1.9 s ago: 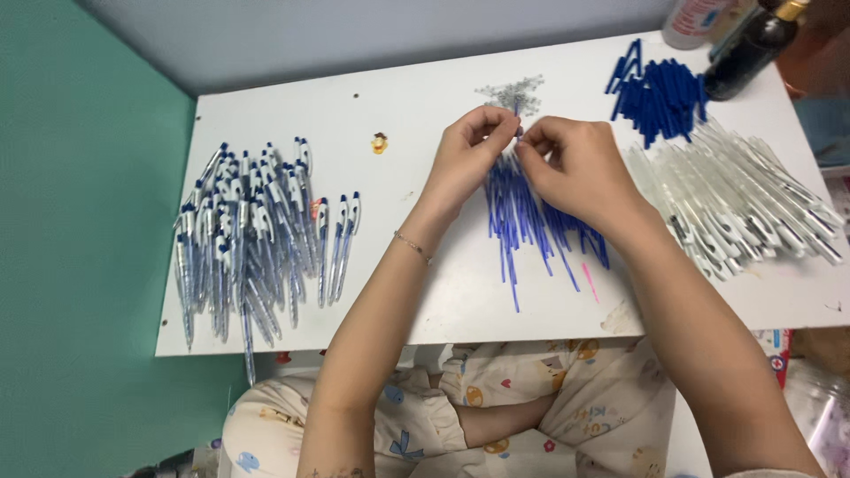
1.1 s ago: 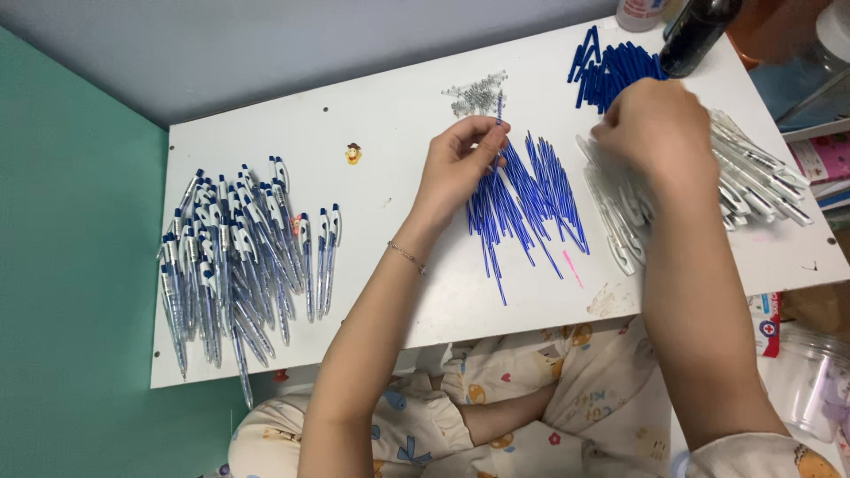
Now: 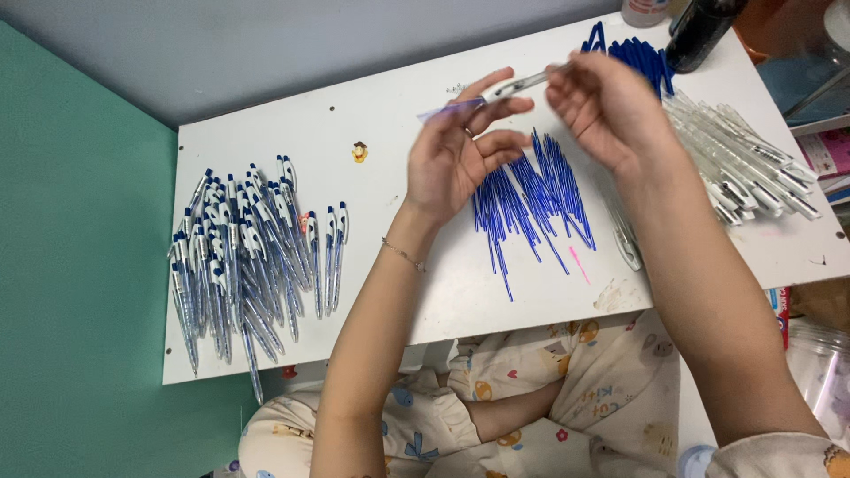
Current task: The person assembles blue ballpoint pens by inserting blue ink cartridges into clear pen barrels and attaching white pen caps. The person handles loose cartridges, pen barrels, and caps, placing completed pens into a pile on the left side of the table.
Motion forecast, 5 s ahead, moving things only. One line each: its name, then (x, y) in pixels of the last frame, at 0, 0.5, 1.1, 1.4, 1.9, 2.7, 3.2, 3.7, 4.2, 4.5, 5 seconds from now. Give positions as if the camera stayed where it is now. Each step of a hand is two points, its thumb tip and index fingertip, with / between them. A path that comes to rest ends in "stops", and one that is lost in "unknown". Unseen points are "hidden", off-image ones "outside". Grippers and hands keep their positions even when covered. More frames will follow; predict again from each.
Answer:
clear pen barrel with white clip: (529, 81) (477, 112) (484, 125) (500, 117) (515, 119) (524, 122) (521, 117) (522, 113) (520, 116) (526, 109) (530, 111)
dark blue pen plunger: hidden hidden (581, 91) (552, 60) (572, 51) (565, 72) (564, 76) (561, 74) (554, 81) (566, 66) (567, 71)
left hand: (454, 103)/(509, 80) (460, 91)/(479, 81) (471, 92)/(497, 94) (493, 104)/(523, 100) (509, 113)/(535, 110) (518, 119)/(532, 113) (513, 118)/(526, 108) (513, 114)/(526, 105) (513, 116)/(526, 108) (515, 114)/(532, 101) (519, 114)/(536, 103)
right hand: (570, 57)/(569, 62) (571, 106)/(588, 88) (592, 94)/(593, 95) (558, 61)/(555, 52) (581, 41)/(561, 49) (556, 57)/(552, 82) (553, 67)/(540, 88) (546, 68)/(540, 85) (540, 75)/(537, 90) (570, 53)/(558, 60) (566, 61)/(554, 67)

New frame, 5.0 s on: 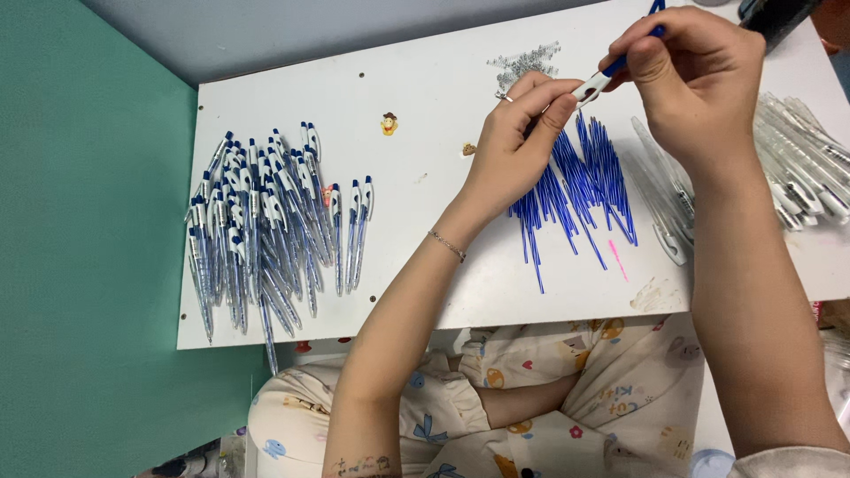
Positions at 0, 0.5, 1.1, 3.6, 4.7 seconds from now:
clear pen barrel with white clip: (582, 96) (585, 98) (589, 102) (356, 213) (370, 215)
left hand: (570, 98)/(588, 87) (573, 102)/(594, 84) (581, 101)/(609, 91) (335, 243)/(324, 211) (490, 92)/(495, 82)
right hand: (636, 40)/(616, 47) (638, 43)/(625, 55) (610, 58)/(620, 32) (641, 241)/(678, 259) (550, 145)/(555, 147)

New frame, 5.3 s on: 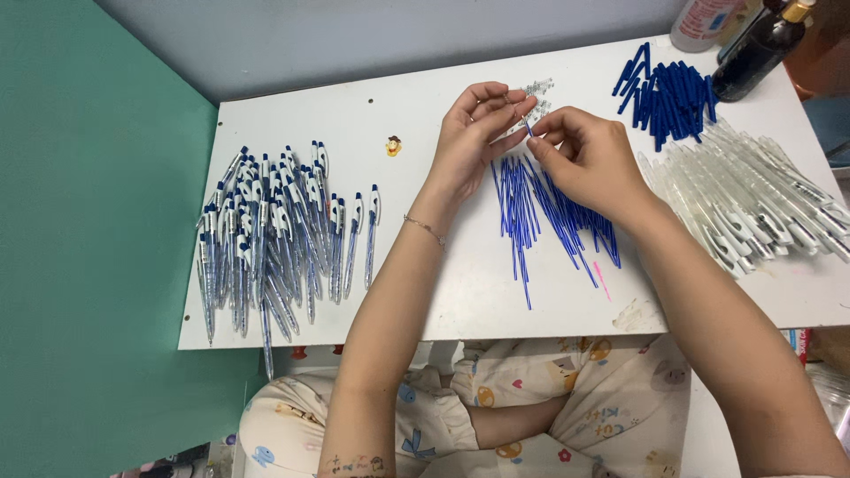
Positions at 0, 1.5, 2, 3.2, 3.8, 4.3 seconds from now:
blue ink cartridge: (537, 139) (527, 133) (555, 150) hidden hidden hidden
small metal spring: (523, 121) (537, 111) (572, 130) hidden hidden hidden
clear pen barrel with white clip: hidden hidden (649, 74) (521, 102) (532, 113) (557, 127)
dark blue pen plunger: hidden hidden hidden hidden (633, 112) (613, 113)
left hand: (515, 110)/(504, 94) (534, 111)/(543, 114) (563, 136)/(571, 137) (511, 85)/(527, 80) (527, 91)/(547, 96) (557, 124)/(570, 105)
right hand: (533, 143)/(533, 137) (650, 111)/(644, 115) (708, 29)/(701, 30) (616, 97)/(608, 84) (626, 119)/(622, 109) (628, 126)/(629, 135)

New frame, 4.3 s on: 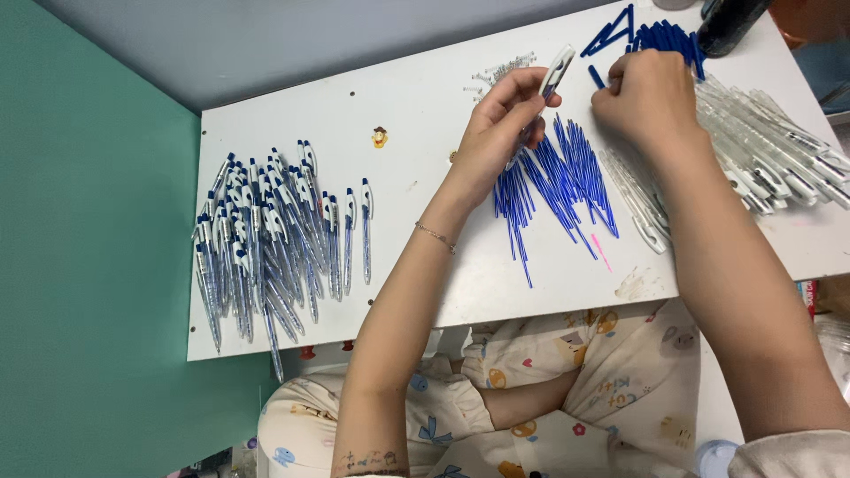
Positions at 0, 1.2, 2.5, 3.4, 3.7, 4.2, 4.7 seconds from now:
clear pen barrel with white clip: (541, 101) (581, 132) (591, 135) stops
dark blue pen plunger: (599, 81) (593, 53) (612, 57) (603, 71) (601, 72) (611, 70) (596, 75)
left hand: (541, 97)/(552, 76) (583, 136)/(596, 109) (593, 140)/(606, 109) stops
right hand: (616, 94)/(617, 102) (584, 76)/(596, 77) (604, 60)/(613, 47) (595, 72)/(603, 53) (591, 75)/(602, 56) (601, 72)/(610, 53) (597, 74)/(596, 64)

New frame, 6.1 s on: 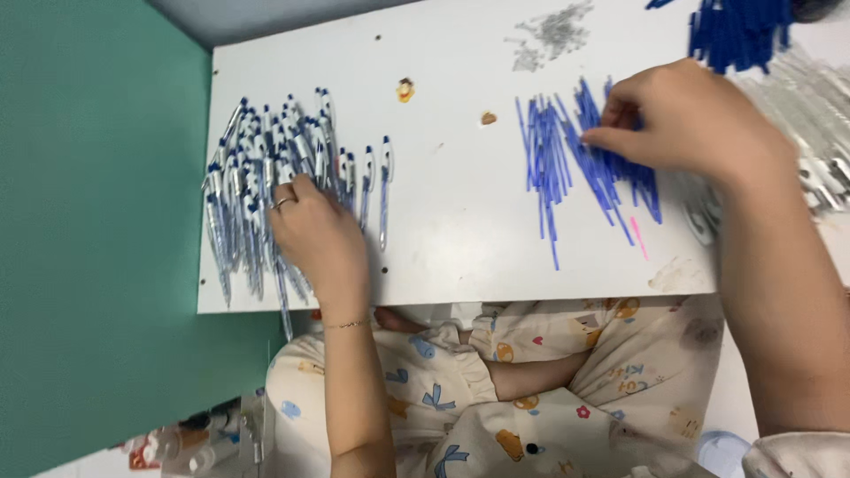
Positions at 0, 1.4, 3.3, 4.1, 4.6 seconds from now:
blue ink cartridge: hidden (594, 78) hidden outside hidden
clear pen barrel with white clip: hidden hidden (617, 48) (624, 48) (577, 31)
left hand: (313, 203)/(304, 182) (536, 67)/(548, 55) (598, 67)/(601, 61) (608, 71)/(616, 48) (572, 53)/(592, 33)
right hand: (589, 142)/(617, 139) (613, 82)/(602, 78) unknown

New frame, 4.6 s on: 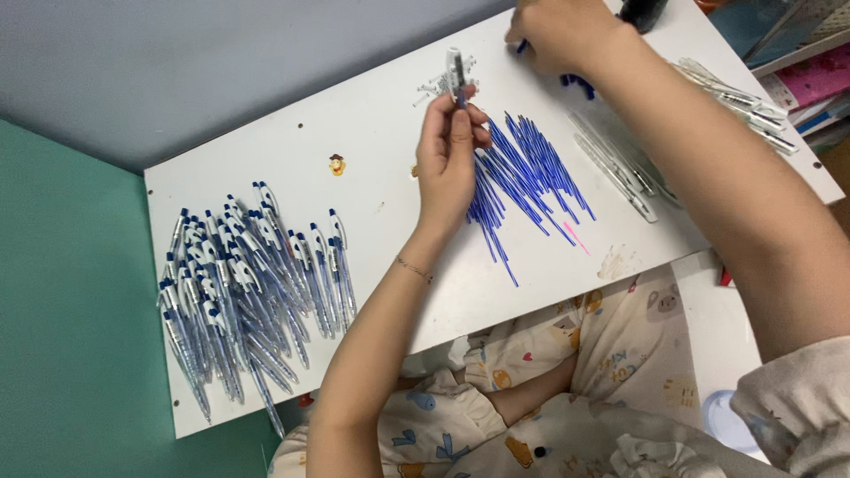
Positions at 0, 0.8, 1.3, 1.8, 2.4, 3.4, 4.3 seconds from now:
clear pen barrel with white clip: (460, 94) (475, 98) (480, 102) (487, 105) (491, 107) (501, 122) (503, 127)
dark blue pen plunger: (522, 46) (501, 7) (522, 11) outside (521, 24) (496, 62) (491, 64)
left hand: (461, 113)/(473, 93) (476, 117)/(491, 96) (478, 120)/(494, 101) (485, 123)/(500, 104) (490, 124)/(504, 107) (506, 130)/(509, 112) (508, 137)/(513, 121)
right hand: (529, 49)/(518, 45) outside outside/(529, 5) (531, 5)/(511, 8) (500, 37)/(509, 54) (490, 72)/(486, 36) (483, 69)/(486, 40)

